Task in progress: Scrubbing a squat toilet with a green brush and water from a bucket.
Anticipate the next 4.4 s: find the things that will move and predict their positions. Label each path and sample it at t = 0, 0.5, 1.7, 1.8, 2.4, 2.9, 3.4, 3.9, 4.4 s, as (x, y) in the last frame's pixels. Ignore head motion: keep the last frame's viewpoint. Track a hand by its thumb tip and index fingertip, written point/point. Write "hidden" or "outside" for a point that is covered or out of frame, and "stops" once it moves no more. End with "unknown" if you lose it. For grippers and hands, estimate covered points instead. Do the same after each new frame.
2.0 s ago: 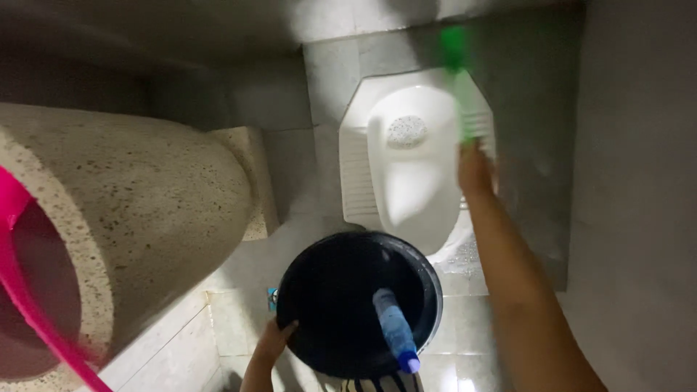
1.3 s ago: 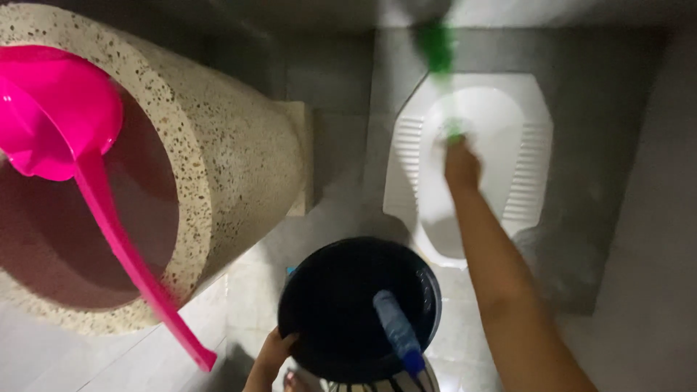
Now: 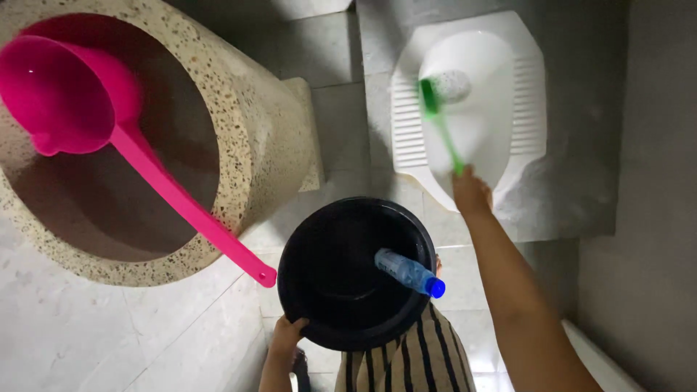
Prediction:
green toilet brush: (443, 131) (428, 175) (448, 155) (457, 166) (525, 209) (555, 254) (555, 255) (517, 242) (532, 255)
black plastic bucket: (357, 273) (352, 281) (384, 248) (396, 246) (414, 260) (429, 270) (431, 296) (415, 290) (415, 290)
plastic bottle with blue cap: (409, 273) (400, 295) (422, 270) (434, 272) (450, 280) (444, 305) hidden hidden hidden
left hand: (307, 317)/(308, 309) (292, 309)/(295, 305) (312, 259)/(313, 256) (321, 254)/(321, 254) (347, 262)/(344, 263) (366, 271)/(365, 262) (370, 292)/(371, 283) (370, 273)/(375, 250) (424, 271)/(427, 244)
right hand: (457, 171)/(470, 175) (442, 218)/(454, 218) (466, 196)/(479, 195) (480, 207)/(492, 202) (523, 253)/(534, 256) (545, 287)/(554, 293) (539, 284)/(548, 288) (514, 283)/(526, 284) (512, 281)/(519, 286)

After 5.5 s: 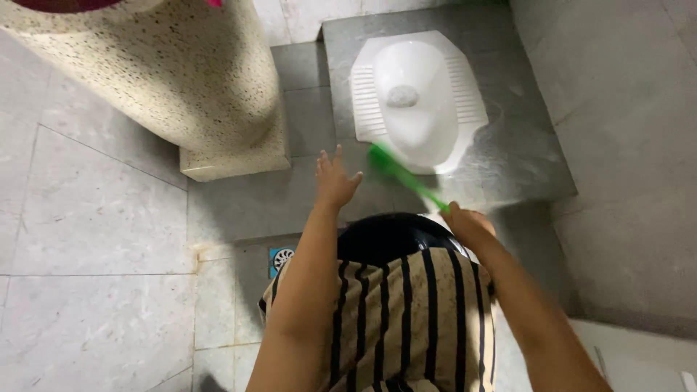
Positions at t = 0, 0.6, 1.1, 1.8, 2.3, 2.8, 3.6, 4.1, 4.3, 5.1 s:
green toilet brush: (409, 181) (403, 143) (349, 141) (365, 149) (376, 163) (402, 177) (376, 151) (382, 154) (407, 169) (369, 153)
left hand: (361, 175)/(337, 146) (358, 164)/(334, 141) (363, 166)/(343, 158) (361, 172)/(356, 178) (358, 178)/(351, 184) (369, 191)/(362, 195) (370, 182)/(357, 192) (372, 183)/(364, 193) (384, 192)/(372, 198) (368, 186)/(358, 192)
right hand: (442, 208)/(456, 211) (407, 173)/(419, 178) (364, 174)/(377, 180) (430, 153)/(435, 159) (455, 144)/(456, 151) (449, 143)/(452, 149) (455, 136)/(457, 143) (459, 136)/(458, 143) (454, 137)/(454, 144) (451, 142)/(454, 147)

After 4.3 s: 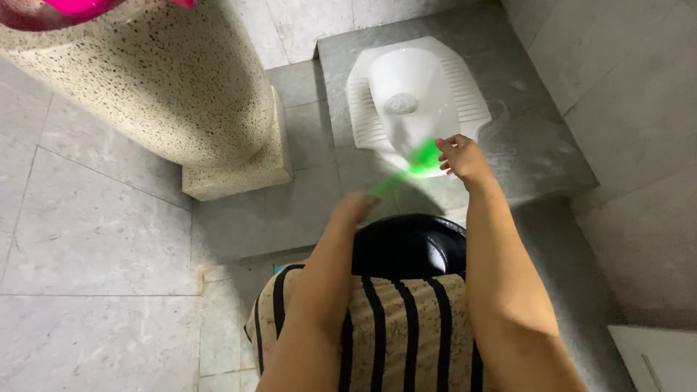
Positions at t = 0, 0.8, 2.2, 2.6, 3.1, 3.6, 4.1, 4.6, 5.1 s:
green toilet brush: (399, 176) (361, 163) (378, 171) (385, 172) (356, 161) (388, 173) (340, 174) (387, 158) (375, 153)
left hand: (378, 199)/(367, 207) (361, 195)/(354, 201) (360, 194)/(351, 200) (375, 202)/(367, 211) (360, 189)/(351, 198) (375, 198)/(369, 208) (359, 196)/(342, 181) (375, 186)/(373, 169) (377, 177)/(373, 172)
right hand: (437, 140)/(439, 148) (436, 146)/(441, 151) (420, 156)/(431, 155) (420, 159)/(430, 154) (419, 156)/(429, 152) (415, 154)/(426, 150) (419, 159)/(429, 156) (418, 163)/(429, 160) (425, 162)/(437, 157)

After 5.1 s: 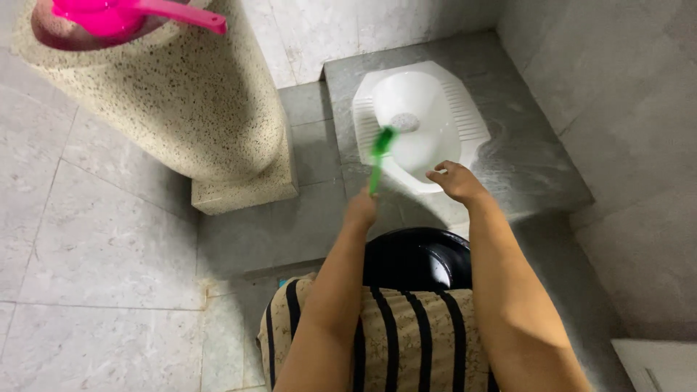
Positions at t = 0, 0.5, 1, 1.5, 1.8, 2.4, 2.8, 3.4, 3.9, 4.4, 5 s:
green toilet brush: (378, 167) (386, 178) (388, 165) (364, 161) (366, 165) (378, 165) (393, 172) (398, 176) (369, 164) (418, 186) (397, 168)
left hand: (380, 189)/(376, 185) (384, 195)/(379, 183) (383, 193)/(378, 182) (371, 186)/(366, 189) (381, 194)/(378, 193) (383, 191)/(374, 181) (392, 193)/(382, 176) (393, 191)/(390, 174) (377, 183)/(367, 169) (407, 199)/(405, 187) (397, 190)/(396, 187)
right hand: (427, 174)/(438, 169) (446, 184)/(459, 174) (424, 178)/(431, 171) (424, 179)/(434, 173) (433, 181)/(443, 174) (434, 182)/(445, 176) (435, 182)/(445, 175) (436, 180)/(445, 172) (433, 176)/(444, 170) (450, 170)/(457, 167) (457, 170)/(466, 167)

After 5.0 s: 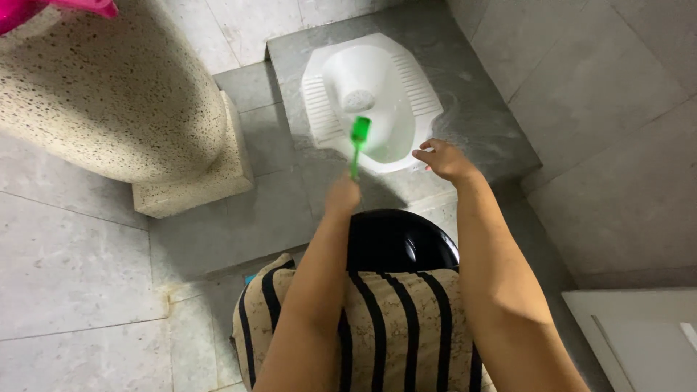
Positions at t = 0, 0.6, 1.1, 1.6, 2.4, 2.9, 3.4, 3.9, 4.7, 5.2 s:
green toilet brush: (356, 155) (375, 168) (376, 164) (398, 210) (393, 190) (412, 191) (438, 176) (441, 182) (441, 192) (444, 186)
left hand: (358, 177)/(357, 174) (361, 181)/(360, 179) (366, 185)/(365, 178) (363, 213)/(352, 211) (366, 211)/(354, 214) (380, 199)/(374, 206) (417, 200)/(400, 209) (406, 198)/(396, 198) (405, 197)/(392, 198) (412, 206)/(398, 203)
right hand: (413, 153)/(423, 148) (411, 156)/(421, 149) (408, 157)/(415, 153) (401, 153)/(406, 147) (437, 161)/(443, 150) (451, 191)/(466, 178) (476, 185)/(480, 183) (470, 178)/(480, 174) (457, 169)/(470, 162) (463, 176)/(475, 171)

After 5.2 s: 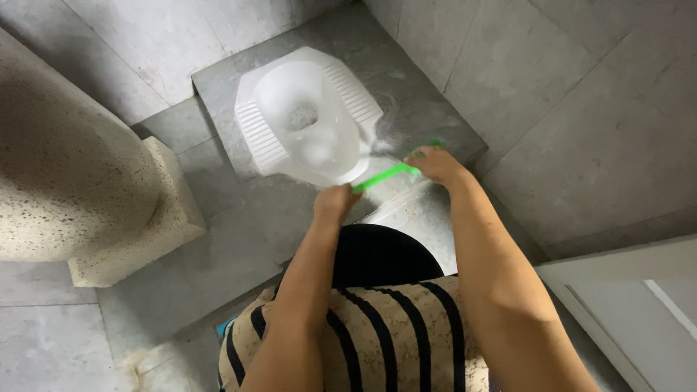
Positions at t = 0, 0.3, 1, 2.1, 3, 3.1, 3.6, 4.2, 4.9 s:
green toilet brush: (390, 173) (401, 175) (408, 163) (329, 191) (332, 172) (342, 181) (295, 185) (262, 199) (272, 196)
left hand: (363, 199)/(350, 200) (372, 195)/(359, 198) (385, 186)/(371, 188) (298, 211)/(282, 223) (309, 200)/(299, 203) (313, 201)/(306, 203) (273, 218)/(261, 229) (261, 236)/(254, 249) (269, 232)/(268, 241)
right hand: (404, 160)/(415, 153) (415, 159)/(423, 157) (441, 163)/(445, 167) (343, 150)/(348, 153) (349, 145)/(357, 146) (356, 144)/(361, 148) (332, 152)/(338, 148) (294, 163)/(303, 162) (296, 161)/(304, 159)

